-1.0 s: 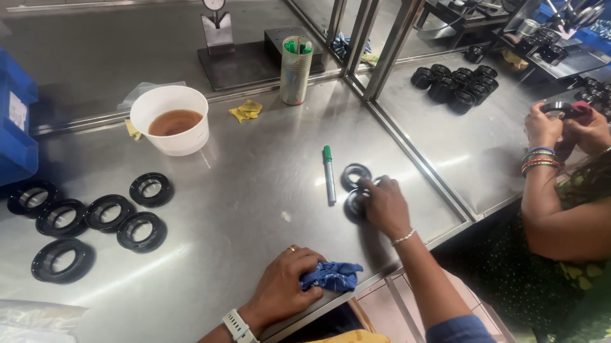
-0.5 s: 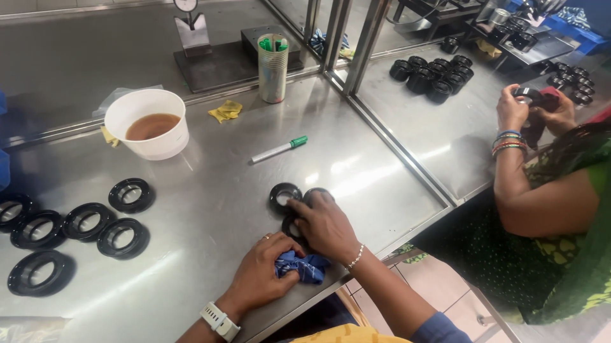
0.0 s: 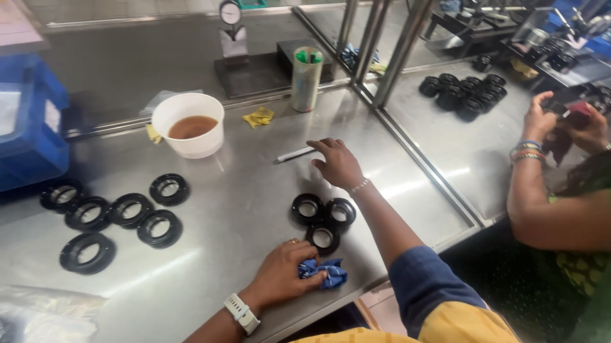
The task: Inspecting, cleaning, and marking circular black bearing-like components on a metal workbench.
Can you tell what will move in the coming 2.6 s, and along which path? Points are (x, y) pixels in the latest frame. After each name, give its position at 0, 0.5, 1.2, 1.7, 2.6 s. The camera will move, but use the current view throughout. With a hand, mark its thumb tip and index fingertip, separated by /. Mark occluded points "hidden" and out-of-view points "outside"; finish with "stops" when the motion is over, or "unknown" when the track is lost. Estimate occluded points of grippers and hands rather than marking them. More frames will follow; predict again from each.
green marker pen: (300, 152) (351, 176) (332, 205) (335, 176) (355, 173)
green marker cap: (337, 173) (347, 190) (286, 244) (270, 268) (269, 268)
blue patterned cloth: (323, 273) (286, 274) (287, 287) stops
left hand: (323, 275)/(309, 267) (294, 273)/(286, 262) (291, 241)/(283, 264) (304, 262)/(285, 287) (306, 267)/(284, 287)
right hand: (313, 162)/(309, 144) (342, 163)/(351, 162) (312, 209)/(314, 210) (318, 176)/(324, 179) (332, 173)/(340, 176)

